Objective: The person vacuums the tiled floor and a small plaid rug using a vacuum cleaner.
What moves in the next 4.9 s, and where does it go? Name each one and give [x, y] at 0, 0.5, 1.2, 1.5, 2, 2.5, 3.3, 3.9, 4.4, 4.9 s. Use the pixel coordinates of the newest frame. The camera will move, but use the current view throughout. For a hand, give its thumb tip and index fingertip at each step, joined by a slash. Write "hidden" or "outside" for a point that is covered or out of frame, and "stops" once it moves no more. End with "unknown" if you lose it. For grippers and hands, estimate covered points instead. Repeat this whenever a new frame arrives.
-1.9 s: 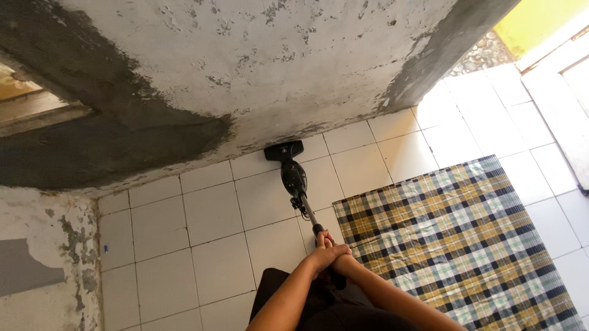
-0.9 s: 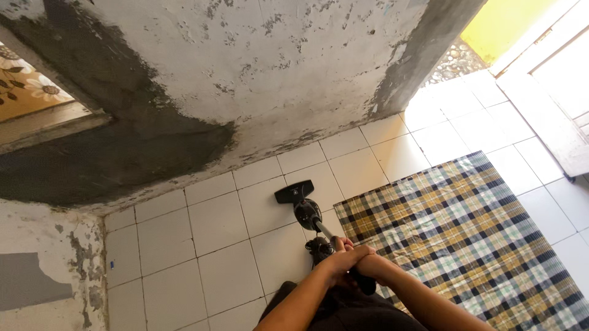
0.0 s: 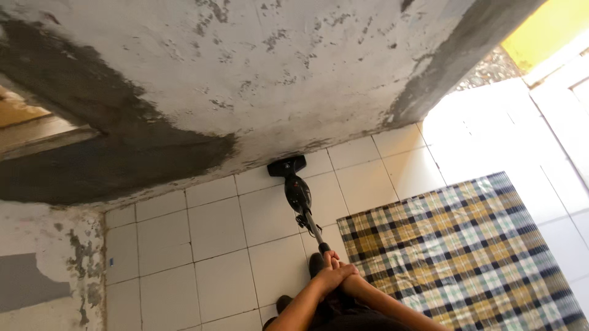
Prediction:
black stick vacuum cleaner: [298, 195] [270, 209] [241, 250] [254, 239] [254, 226] [263, 249] [290, 237] [294, 223] [296, 226] [299, 202]
left hand: [355, 268]/[338, 256] [315, 264]/[301, 254] [280, 320]/[272, 299] [298, 319]/[288, 301] [304, 314]/[292, 295] [311, 312]/[298, 293] [346, 309]/[330, 287] [343, 296]/[328, 276] [337, 273]/[319, 257] [349, 275]/[331, 261]
right hand: [331, 281]/[328, 267] [298, 272]/[295, 268] [271, 319]/[276, 313] [307, 323]/[304, 307] [308, 313]/[301, 298] [292, 300]/[295, 313] [316, 303]/[318, 317] [317, 301]/[322, 306] [321, 288]/[326, 284] [330, 290]/[329, 276]

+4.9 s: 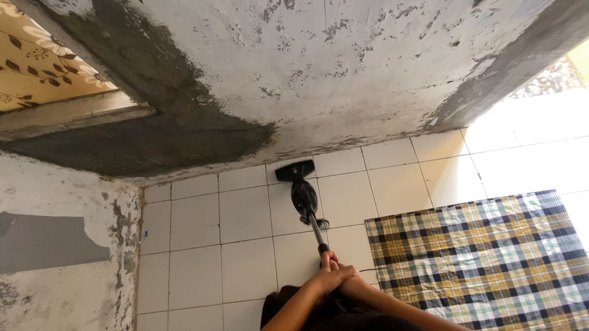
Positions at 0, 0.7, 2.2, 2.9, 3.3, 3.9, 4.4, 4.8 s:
black stick vacuum cleaner: [305, 198] [268, 216] [254, 250] [252, 298] [257, 280] [269, 264] [236, 287] [229, 278]
left hand: [355, 272]/[336, 258] [299, 281]/[285, 259] outside/[281, 326] outside/[288, 330] outside/[295, 325] outside/[301, 323] outside outside/[252, 330]
right hand: [332, 286]/[331, 273] [278, 279]/[279, 281] outside outside outside outside outside outside/[262, 327]

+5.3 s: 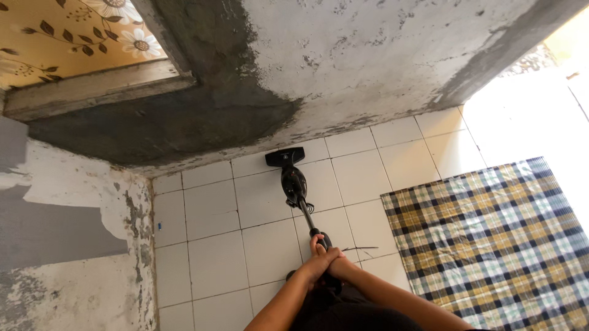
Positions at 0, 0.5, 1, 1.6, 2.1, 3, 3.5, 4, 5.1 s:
black stick vacuum cleaner: [294, 185] [311, 185] [271, 219] [258, 240] [252, 224] [254, 251] [231, 230] [224, 225] [215, 241]
left hand: [341, 252]/[321, 239] [354, 254]/[335, 239] [310, 276]/[296, 255] [298, 316]/[285, 290] [289, 307]/[276, 282] [289, 315]/[278, 289] [257, 307]/[248, 281] [248, 302]/[241, 276] [238, 306]/[231, 282]
right hand: [315, 267]/[315, 250] [325, 262]/[326, 251] [290, 279]/[296, 270] [274, 309]/[281, 301] [264, 301]/[271, 295] [275, 304]/[281, 307] [240, 297]/[243, 305] [234, 294]/[236, 306] [227, 292]/[223, 315]

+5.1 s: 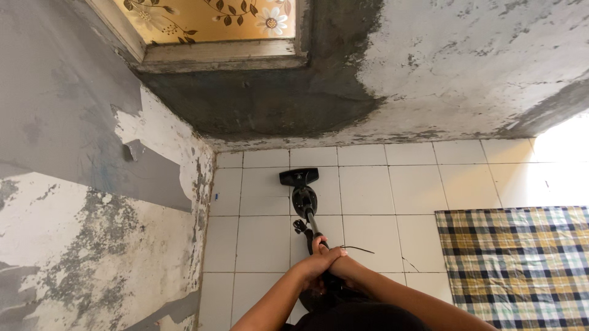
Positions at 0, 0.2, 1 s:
black stick vacuum cleaner: [305, 200] [293, 199] [278, 187]
left hand: [344, 251]/[317, 240] [331, 255]/[305, 241] [314, 248]/[293, 231]
right hand: [318, 247]/[316, 268] [305, 252]/[304, 272] [285, 248]/[285, 258]

